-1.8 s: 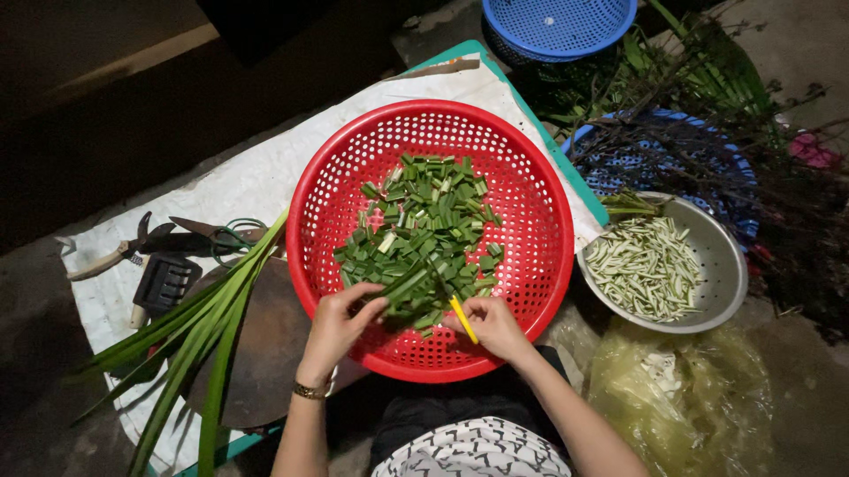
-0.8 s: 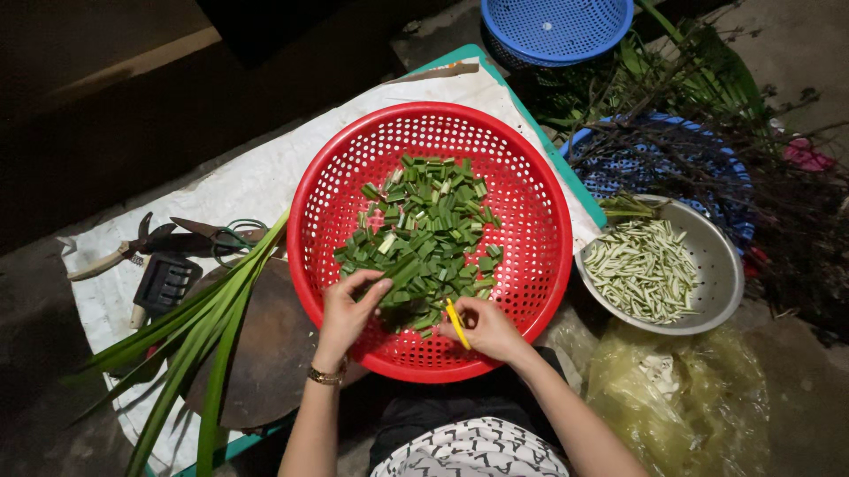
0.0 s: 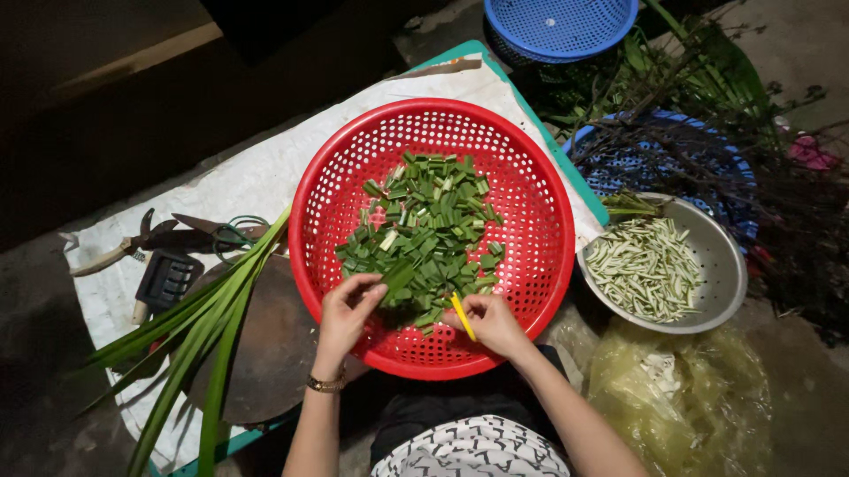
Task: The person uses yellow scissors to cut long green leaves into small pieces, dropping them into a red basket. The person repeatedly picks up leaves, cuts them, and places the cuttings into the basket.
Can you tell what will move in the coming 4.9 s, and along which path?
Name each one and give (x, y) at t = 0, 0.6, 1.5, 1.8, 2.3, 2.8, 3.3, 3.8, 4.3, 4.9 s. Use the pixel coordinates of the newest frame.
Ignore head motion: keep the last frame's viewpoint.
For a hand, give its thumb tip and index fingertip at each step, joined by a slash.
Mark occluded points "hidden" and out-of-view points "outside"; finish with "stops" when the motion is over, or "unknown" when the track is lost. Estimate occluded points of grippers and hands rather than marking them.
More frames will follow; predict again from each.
yellow-handled scissors: (455, 301) (451, 307) (441, 323) (429, 313) (447, 306) (447, 300) (445, 306) (448, 299) (445, 305) (443, 308)
short green leaf: (397, 278) (422, 281) (432, 291) (418, 280) (383, 252) (410, 278) (395, 267) (400, 270) (417, 283) (402, 271)
left hand: (382, 288)/(381, 277) (413, 285)/(410, 276) (423, 298)/(423, 293) (413, 287)/(415, 280) (370, 273)/(367, 265) (391, 293)/(392, 280) (373, 282)/(373, 270) (382, 281)/(382, 274) (406, 282)/(405, 276) (382, 278)/(379, 270)
right hand: (444, 319)/(468, 327) (441, 325)/(458, 333) (432, 345)/(445, 345) (441, 337)/(436, 342) (447, 329)/(452, 317) (454, 317)/(452, 315) (443, 329)/(454, 322) (446, 320)/(454, 323) (442, 326)/(452, 326) (438, 329)/(448, 323)

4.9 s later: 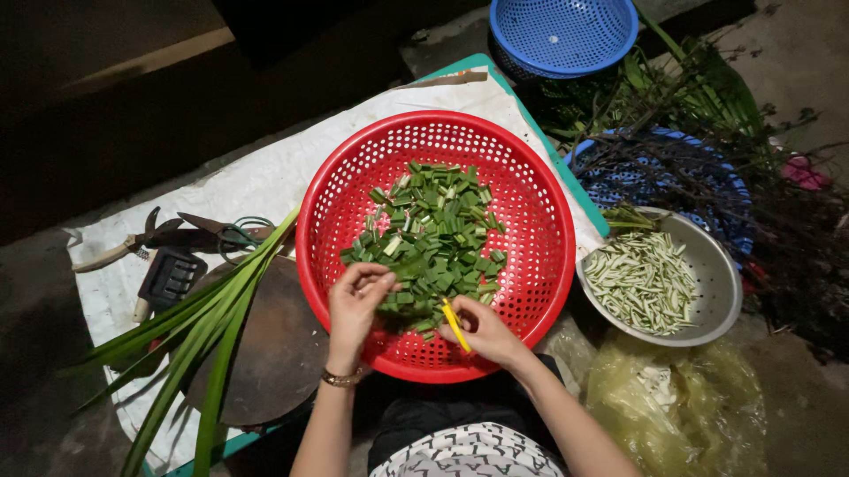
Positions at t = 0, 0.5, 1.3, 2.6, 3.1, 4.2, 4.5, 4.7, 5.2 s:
yellow-handled scissors: (447, 310) (456, 296) (455, 302) (462, 298) (460, 295) (481, 264) (493, 263) (497, 260) (515, 249)
bunch of long green leaves: (220, 303) (220, 303) (220, 303) (196, 310) (202, 321) (335, 330) (304, 317) (332, 324) (341, 317)
long green leaf: hidden hidden hidden hidden hidden (387, 339) (398, 338) (403, 342) (417, 351)
left hand: (388, 278)/(386, 271) (392, 282)/(394, 275) (401, 275)/(400, 267) (277, 260)/(263, 245) (279, 253)/(271, 238) (396, 280)/(397, 275) (355, 240)/(356, 232) (412, 300)/(402, 274) (379, 256)/(377, 254)
right hand: (441, 331)/(452, 326) (454, 313)/(461, 323) (451, 318)/(458, 328) (455, 314)/(454, 318) (458, 312)/(456, 318) (444, 283)/(450, 269) (458, 282)/(468, 263) (464, 276)/(472, 259) (484, 260)/(499, 250)

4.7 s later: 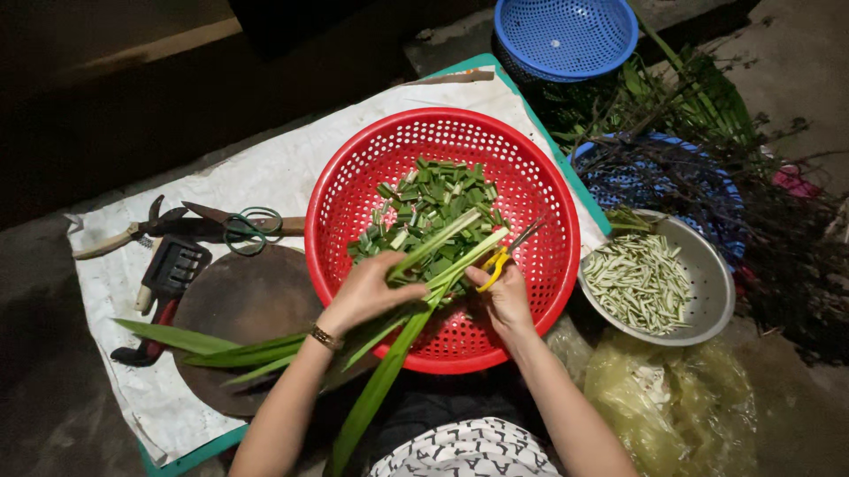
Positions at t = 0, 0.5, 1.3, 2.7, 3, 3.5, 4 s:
yellow-handled scissors: (503, 254) (521, 244) (485, 253) (492, 299) (485, 303) (472, 301) (470, 305)
bunch of long green leaves: (345, 311) (352, 306) (361, 304) (258, 224) stops
long green leaf: (409, 334) (422, 343) (416, 343) (377, 297) (342, 304) (340, 328) (317, 304)
left hand: (420, 291)/(410, 266) (387, 248)/(384, 246) (411, 288)/(372, 225) (374, 315)/(381, 282) (331, 336)/(355, 290) (318, 361)/(355, 318) (289, 340)/(330, 297)
right hand: (470, 270)/(478, 253) (489, 254)/(504, 245) (457, 266)/(462, 264) (489, 311)/(484, 300) (476, 320)/(483, 311) (466, 323)/(468, 318) (465, 327)/(464, 320)

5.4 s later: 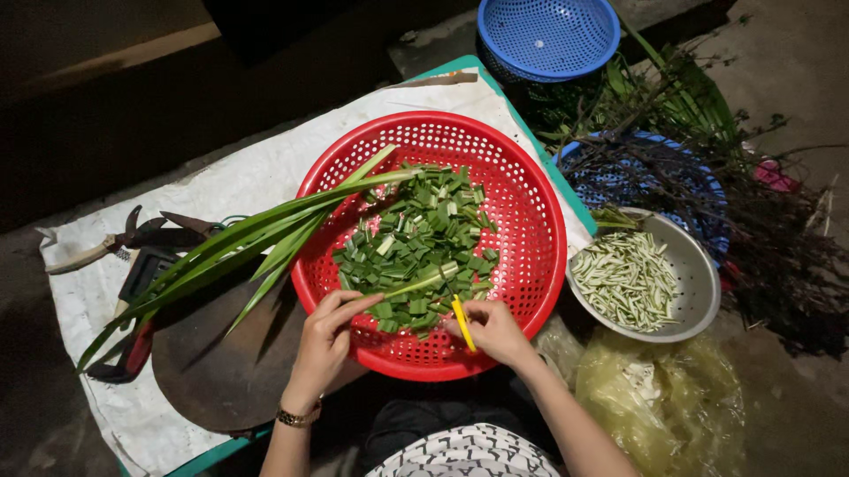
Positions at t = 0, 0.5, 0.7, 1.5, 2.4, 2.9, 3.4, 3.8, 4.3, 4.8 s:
yellow-handled scissors: (458, 307) (456, 306) (454, 314) (450, 316) (477, 291) (475, 293) (474, 298) (466, 297) (459, 307) (470, 293)
long green leaf: (348, 310) (338, 298) (353, 301) (357, 297) (322, 288) (306, 339) (306, 347) (315, 342) (311, 338) (319, 335)
left hand: (340, 328)/(376, 296) (330, 322)/(363, 283) (343, 325)/(377, 288) (354, 319)/(386, 286) (331, 300)/(332, 267) (378, 277)/(379, 251) (383, 276)/(385, 265) (381, 295)/(403, 281) (382, 284)/(387, 273) (382, 305)/(385, 283)
right hand: (449, 326)/(452, 327) (447, 328)/(451, 326) (442, 335)/(445, 318) (440, 340)/(451, 320) (461, 311)/(457, 313) (463, 316)/(458, 319) (460, 312)/(471, 310) (456, 317)/(471, 323) (446, 325)/(467, 312) (461, 307)/(474, 321)

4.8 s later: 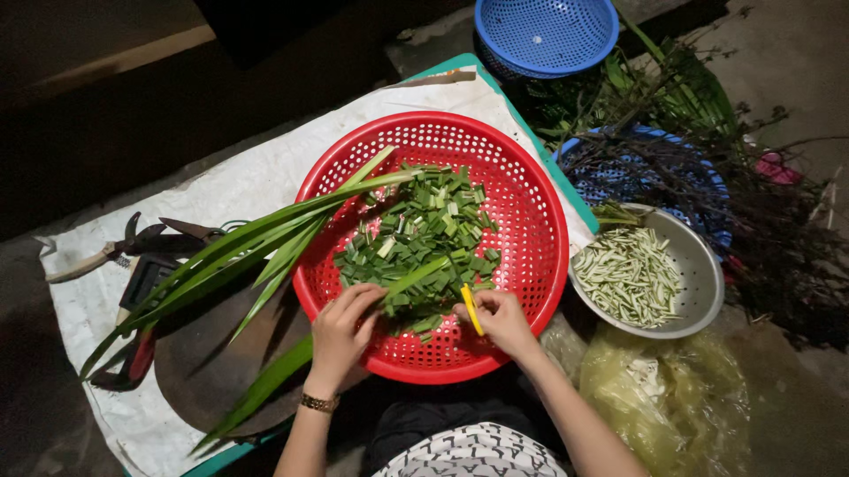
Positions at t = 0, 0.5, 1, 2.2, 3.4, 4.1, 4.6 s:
yellow-handled scissors: (467, 294) (457, 309) (464, 296) (451, 313) (458, 300) (455, 306) (453, 309)
long green leaf: (316, 342) (318, 334) (314, 338) (321, 331) (316, 332) (328, 329) (322, 324)
left hand: (378, 310)/(381, 288) (368, 316)/(385, 286) (370, 313)/(385, 283) (386, 308)/(399, 287) (366, 315)/(379, 288) (383, 316)/(395, 292) (369, 309)/(382, 284)
right hand: (459, 309)/(472, 322) (446, 327)/(456, 316) (456, 314)/(463, 320) (441, 334)/(450, 326) (449, 320)/(462, 329) (444, 325)/(461, 332) (441, 331)/(450, 328)

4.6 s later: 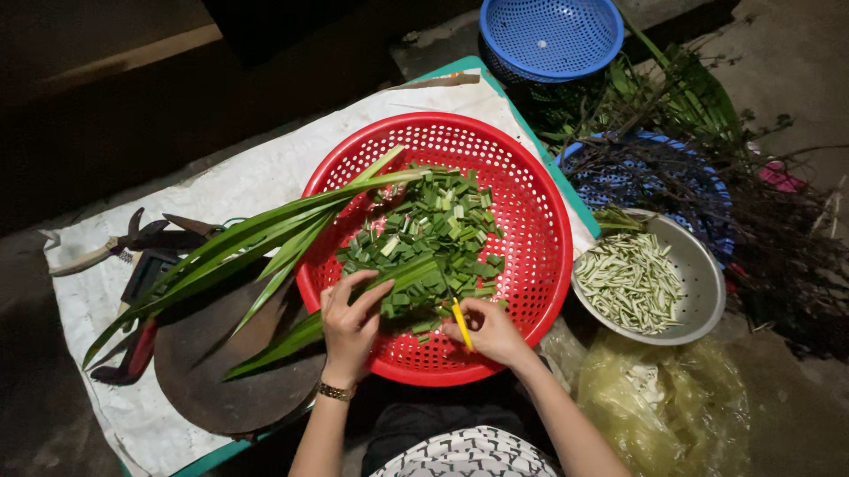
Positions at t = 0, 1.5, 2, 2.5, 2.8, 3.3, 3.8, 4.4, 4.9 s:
long green leaf: (326, 319) (332, 327) (351, 326) (345, 323) (354, 323) (338, 328) (363, 321) (353, 317) (365, 320)
left hand: (374, 306)/(387, 282) (366, 323)/(379, 294) (391, 318)/(410, 293) (388, 305)/(394, 286) (404, 311)/(411, 292) (374, 320)/(384, 292) (399, 315)/(420, 288) (393, 306)/(397, 282) (413, 312)/(417, 290)

